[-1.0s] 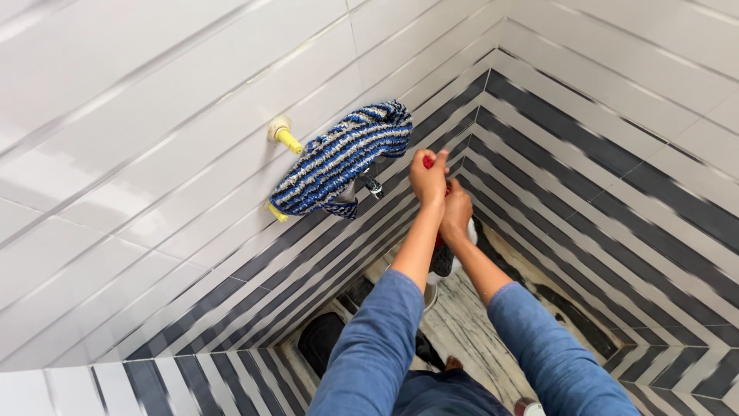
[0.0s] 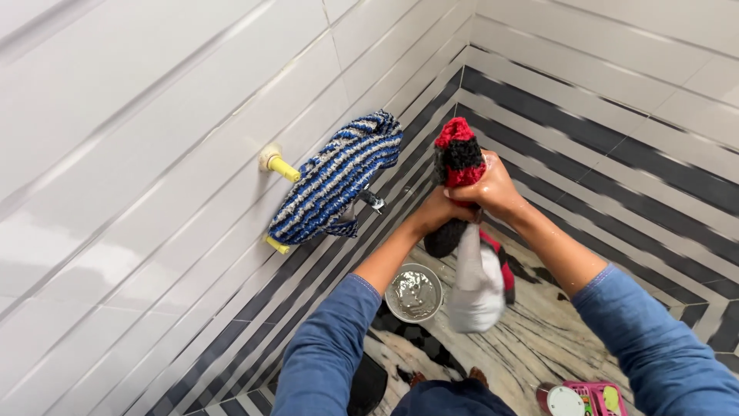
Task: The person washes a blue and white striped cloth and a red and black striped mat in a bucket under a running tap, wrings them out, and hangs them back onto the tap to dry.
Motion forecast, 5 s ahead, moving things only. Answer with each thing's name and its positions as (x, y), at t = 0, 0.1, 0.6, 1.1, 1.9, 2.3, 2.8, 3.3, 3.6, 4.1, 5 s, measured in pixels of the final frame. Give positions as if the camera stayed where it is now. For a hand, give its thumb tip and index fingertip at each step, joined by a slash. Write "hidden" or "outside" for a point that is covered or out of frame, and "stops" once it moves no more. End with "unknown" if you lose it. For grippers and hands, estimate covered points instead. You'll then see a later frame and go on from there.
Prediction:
red, black and grey striped mat: (464, 225) (465, 225) (464, 177) (460, 202) (504, 206) (466, 188) (508, 229) (505, 237) (478, 214) (483, 222) (470, 226)
left hand: (473, 219)/(477, 204) (475, 224)/(480, 209) (483, 185)/(465, 161) (465, 190)/(455, 185) (489, 194)/(518, 206) (471, 173)/(499, 192) (467, 237)/(474, 180) (472, 218)/(493, 190) (466, 202)/(466, 192) (468, 221)/(468, 182) (501, 204)/(518, 188)
right hand: (447, 192)/(455, 174) (450, 195)/(457, 175) (538, 199)/(497, 217) (496, 198)/(494, 193) (475, 256)/(468, 229) (475, 230)/(468, 205) (503, 209)/(491, 185) (487, 242)/(489, 224) (474, 213)/(481, 200) (491, 226)/(484, 194) (508, 230)/(501, 185)

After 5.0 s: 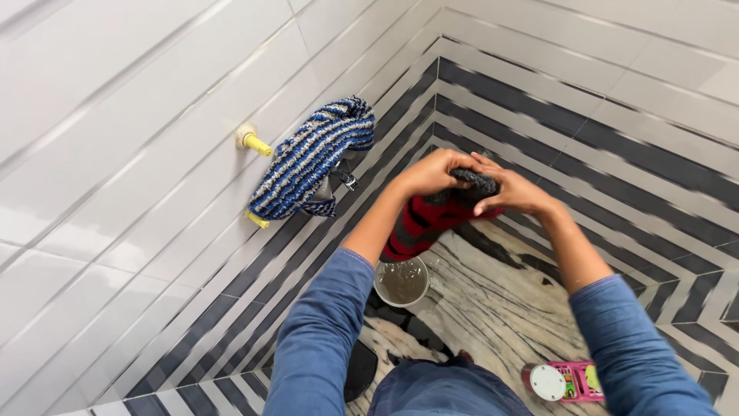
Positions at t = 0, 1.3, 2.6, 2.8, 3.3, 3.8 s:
red, black and grey striped mat: (439, 210) (470, 204) (487, 173) (477, 211) (488, 198) (462, 206)
left hand: (466, 188)/(482, 172) (400, 165)/(409, 159) (392, 135)/(393, 117) (404, 153)/(401, 136) (409, 173)/(410, 161) (399, 172)/(397, 159)
right hand: (475, 213)/(469, 170) (533, 169)/(522, 164) (624, 124)/(624, 105) (559, 165)/(560, 151) (559, 163)/(549, 152) (566, 140)/(568, 130)

